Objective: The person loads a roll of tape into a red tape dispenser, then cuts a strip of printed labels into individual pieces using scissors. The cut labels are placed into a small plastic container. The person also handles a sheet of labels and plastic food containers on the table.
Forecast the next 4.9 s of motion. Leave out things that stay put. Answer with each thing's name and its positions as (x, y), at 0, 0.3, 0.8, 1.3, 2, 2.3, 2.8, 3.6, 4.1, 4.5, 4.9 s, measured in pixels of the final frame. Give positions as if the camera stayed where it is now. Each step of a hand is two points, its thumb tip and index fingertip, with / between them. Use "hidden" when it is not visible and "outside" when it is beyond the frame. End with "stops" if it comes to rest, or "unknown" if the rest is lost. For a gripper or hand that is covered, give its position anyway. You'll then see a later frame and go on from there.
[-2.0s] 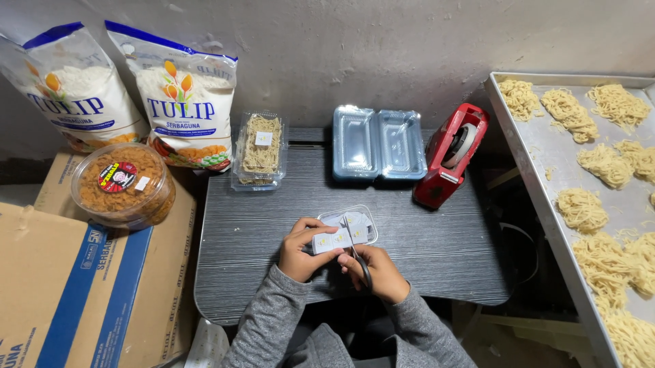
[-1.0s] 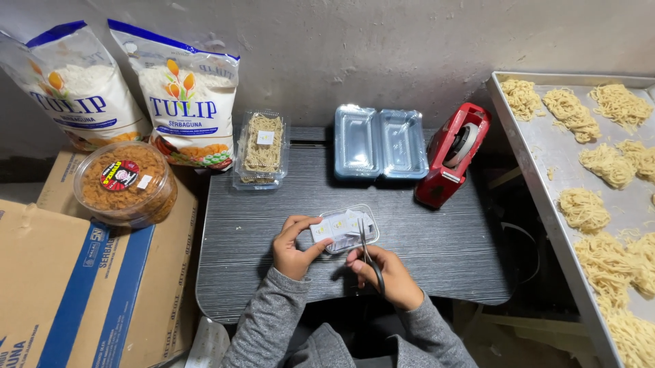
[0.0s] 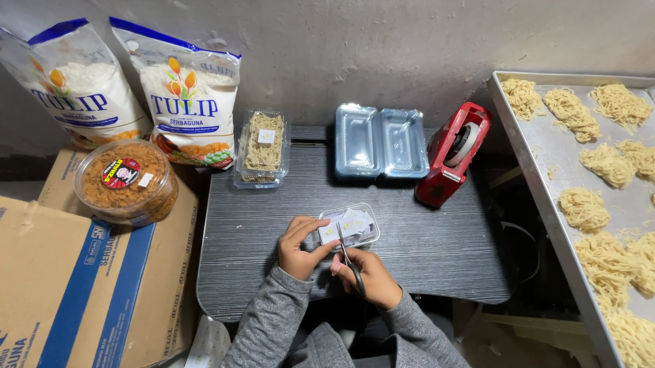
black-handled scissors: (347, 260) (347, 259) (348, 255) (351, 254) (423, 240) (434, 238) stops
small plastic tub of cut labels: (349, 227) (349, 227) (349, 227) (349, 227) (350, 228) (352, 228) (348, 231) (349, 232) (345, 231) (383, 248) (384, 248)
left hand: (338, 241)/(327, 221) (337, 241)/(327, 222) (340, 244)/(331, 225) (343, 246)/(336, 228) (348, 246)/(342, 225) (353, 248)/(341, 230) (344, 246)/(335, 217) (343, 251)/(335, 219) (340, 258)/(318, 197) (352, 245)/(354, 200) (350, 248)/(360, 211)
right hand: (332, 263)/(337, 272) (331, 264)/(339, 275) (332, 260)/(339, 272) (336, 255)/(336, 261) (423, 259)/(429, 229) (441, 256)/(442, 238) (375, 228)/(376, 211) (437, 178)/(469, 159) (451, 189)/(506, 172) (378, 257)/(406, 210) (416, 264)/(423, 227)

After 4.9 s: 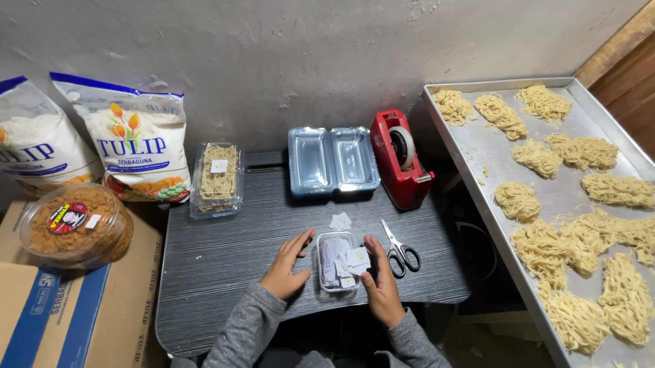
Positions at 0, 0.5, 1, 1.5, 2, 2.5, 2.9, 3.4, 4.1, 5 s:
black-handled scissors: (398, 249) (398, 249) (398, 249) (398, 249) (398, 249) (398, 249) (398, 249) (397, 252) (395, 255) (190, 304)
small plastic tub of cut labels: (338, 264) (338, 264) (338, 264) (337, 266) (327, 261) (325, 259) (349, 256) (402, 244) (434, 229) (430, 233)
left hand: (307, 268)/(313, 230) (349, 227)/(331, 223) (343, 222)/(333, 216) (332, 256)/(328, 239) (328, 261)/(326, 249) (320, 252)/(313, 228) (337, 250)/(327, 221) (365, 248)/(355, 218) (403, 281)/(401, 241) (193, 317)/(201, 292)
right hand: (363, 274)/(371, 238) (364, 278)/(374, 243) (373, 257)/(372, 232) (360, 275)/(359, 275) (340, 265)/(351, 264) (347, 254)/(354, 236) (372, 248)/(368, 228) (421, 238)/(419, 219) (445, 233)/(454, 225) (269, 319)/(260, 305)

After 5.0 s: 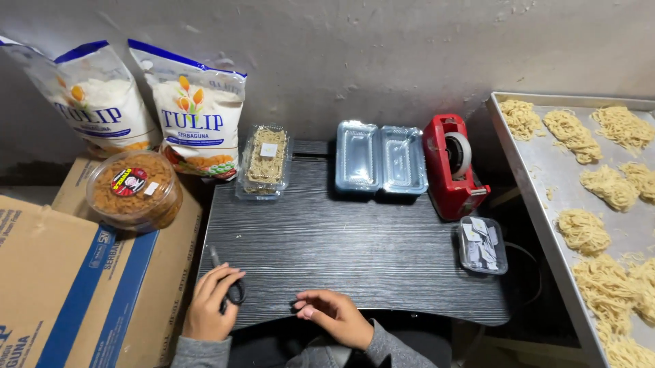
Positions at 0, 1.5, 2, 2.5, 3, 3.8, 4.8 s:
black-handled scissors: (227, 280) (357, 288) (341, 253) (375, 255) (378, 251) (315, 277) (323, 268)
sheet of printed labels: hidden (160, 341) (268, 283) (297, 265) (315, 279) (307, 286) (304, 269)
left hand: (232, 294)/(242, 271) outside/(63, 331) (219, 249)/(211, 240) (239, 307)/(246, 307) (272, 285)/(264, 280) (285, 329)/(276, 307) (256, 293)/(252, 288)
right hand: (306, 309)/(298, 294) (340, 281)/(332, 271) (324, 253)/(322, 226) (363, 258)/(361, 245) (372, 259)/(367, 239) (338, 247)/(353, 212) (314, 260)/(320, 237)

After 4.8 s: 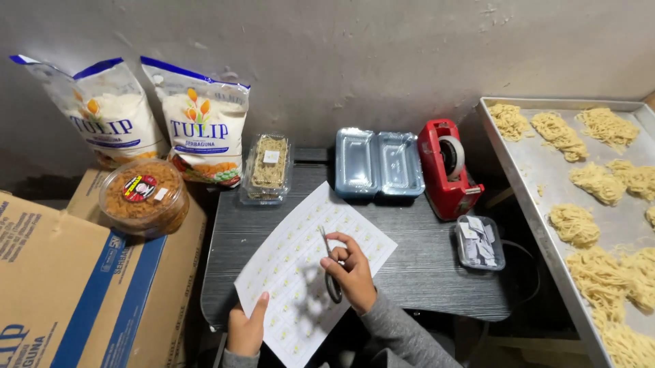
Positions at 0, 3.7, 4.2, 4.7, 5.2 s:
left hand: (266, 295)/(262, 291) (321, 223)/(327, 218) (356, 148)/(356, 147) (330, 124)/(345, 130) (491, 324)/(482, 317)
right hand: (323, 259)/(327, 237) (350, 261)/(347, 254) (320, 279)/(325, 281) (354, 315)/(349, 317) (474, 110)/(470, 109)

